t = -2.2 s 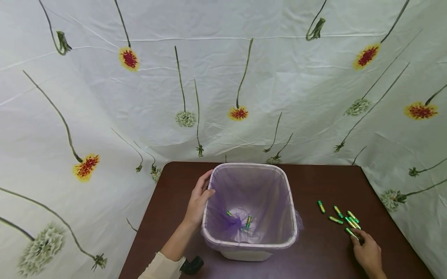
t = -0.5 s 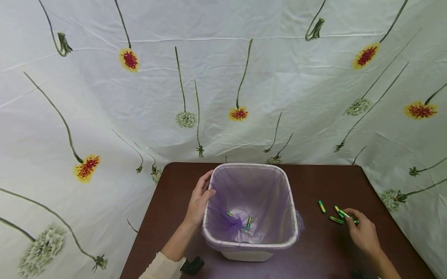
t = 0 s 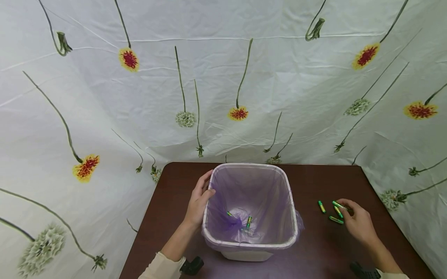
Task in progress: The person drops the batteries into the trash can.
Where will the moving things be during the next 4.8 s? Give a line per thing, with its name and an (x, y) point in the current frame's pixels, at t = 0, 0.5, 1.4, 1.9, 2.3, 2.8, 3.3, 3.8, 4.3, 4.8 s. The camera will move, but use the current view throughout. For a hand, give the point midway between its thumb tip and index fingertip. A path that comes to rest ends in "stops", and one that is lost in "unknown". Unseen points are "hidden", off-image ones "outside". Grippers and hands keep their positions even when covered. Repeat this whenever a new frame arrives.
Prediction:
green and gold battery: (339, 205) (331, 196) (320, 183) (309, 176) (296, 171) (277, 169) (258, 173) (251, 224) stops
right hand: (329, 204) (321, 195) (309, 182) (299, 175) (286, 171) (268, 170) (249, 173) (254, 169) (271, 172) (284, 173)

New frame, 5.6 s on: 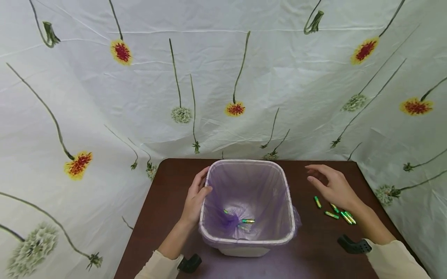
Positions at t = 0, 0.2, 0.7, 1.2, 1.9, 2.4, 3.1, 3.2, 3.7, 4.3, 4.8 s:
green and gold battery: (332, 215) (332, 215) (332, 215) (332, 215) (332, 215) (332, 215) (331, 214) (331, 214) (330, 213) (327, 207) (321, 198)
right hand: (297, 173) (302, 174) (308, 177) (310, 182) (315, 189) (320, 204) (319, 212) (318, 212) (316, 211) (314, 206) (308, 196)

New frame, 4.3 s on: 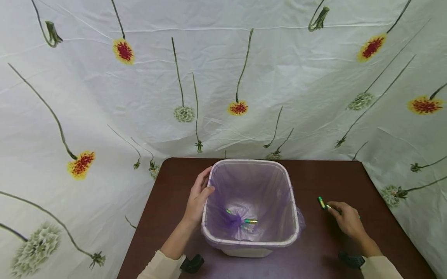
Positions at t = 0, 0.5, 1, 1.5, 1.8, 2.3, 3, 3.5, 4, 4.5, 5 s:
green and gold battery: (332, 208) (325, 199) (315, 191) (312, 186) (310, 184) (309, 181) (302, 175) (299, 171) (294, 169) (276, 168) (264, 169)
right hand: (318, 206) (312, 196) (302, 189) (299, 186) (297, 183) (296, 180) (291, 175) (288, 172) (282, 169) (264, 170) (251, 171)

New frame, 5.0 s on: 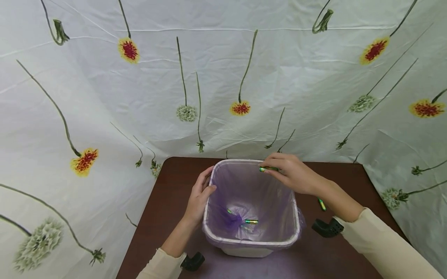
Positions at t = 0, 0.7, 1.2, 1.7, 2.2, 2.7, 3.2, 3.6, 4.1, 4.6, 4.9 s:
green and gold battery: (266, 169) (249, 206) (245, 223) stops
right hand: (253, 171) (250, 166) (255, 169) (267, 169) (283, 171) (294, 171) (307, 174) (314, 178) (324, 185) (331, 194) (336, 202)

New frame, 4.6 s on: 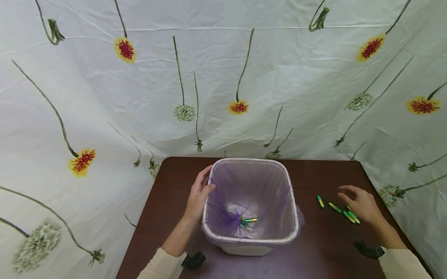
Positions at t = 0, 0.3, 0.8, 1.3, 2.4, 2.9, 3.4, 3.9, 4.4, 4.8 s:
green and gold battery: (349, 217) (349, 217) (349, 217) (349, 217) (344, 215) (347, 212) (346, 206) (337, 197) (326, 188) (321, 181)
right hand: (329, 191) (334, 199) (339, 210) (339, 214) (335, 214) (338, 212) (336, 205) (328, 196) (316, 187) (311, 182)

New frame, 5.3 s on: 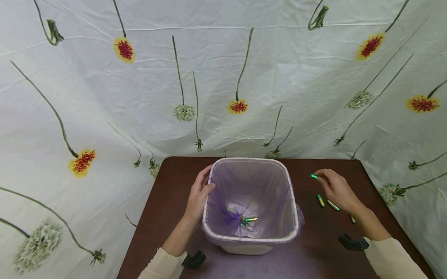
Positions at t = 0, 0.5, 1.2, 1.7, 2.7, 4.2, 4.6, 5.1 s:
green and gold battery: (316, 177) (316, 173) (314, 168) (303, 161) (267, 162) (239, 234) stops
right hand: (306, 177) (306, 173) (304, 168) (294, 162) (257, 164) (254, 162) (265, 163) (280, 164)

